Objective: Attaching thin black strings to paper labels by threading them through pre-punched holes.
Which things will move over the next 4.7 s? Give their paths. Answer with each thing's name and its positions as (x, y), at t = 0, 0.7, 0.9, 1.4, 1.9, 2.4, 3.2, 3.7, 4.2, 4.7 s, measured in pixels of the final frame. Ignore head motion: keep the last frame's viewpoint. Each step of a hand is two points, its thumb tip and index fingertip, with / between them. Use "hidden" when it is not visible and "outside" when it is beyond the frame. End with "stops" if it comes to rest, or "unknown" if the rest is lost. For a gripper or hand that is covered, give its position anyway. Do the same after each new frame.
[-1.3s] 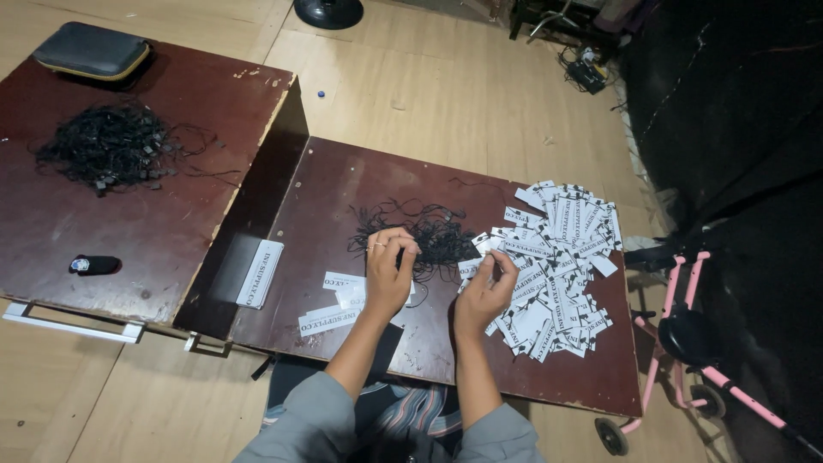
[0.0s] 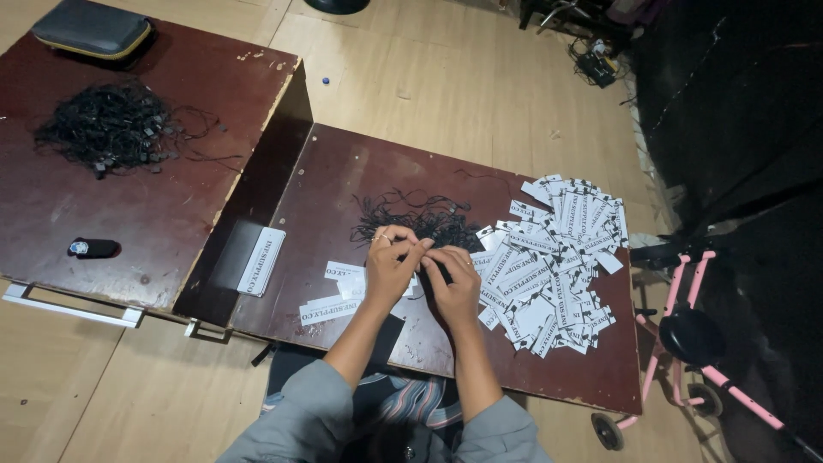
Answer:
white printed paper label: (413, 287) (413, 287) (413, 287) (413, 287) (402, 291) (402, 296) (404, 295) (405, 305) (402, 310) (406, 318)
thin black string: (423, 253) (412, 271) (399, 289) (406, 289) (431, 283) (417, 285) (416, 283) (413, 289) (429, 290) (419, 287)
left hand: (431, 240)/(417, 266) (392, 228)/(409, 242) (365, 224)/(402, 232) (409, 235)/(414, 239) (409, 292)/(401, 279) (402, 283)/(403, 275) (399, 290)/(413, 285) (404, 290)/(410, 276) (400, 292)/(410, 289) (401, 290)/(406, 285)
right hand: (425, 258)/(423, 253) (413, 279)/(410, 276) (403, 295)/(399, 293) (412, 291)/(408, 287) (441, 282)/(439, 280) (420, 292)/(422, 290) (417, 290)/(426, 282) (414, 294)/(417, 288) (473, 283)/(473, 281) (426, 290)/(425, 278)

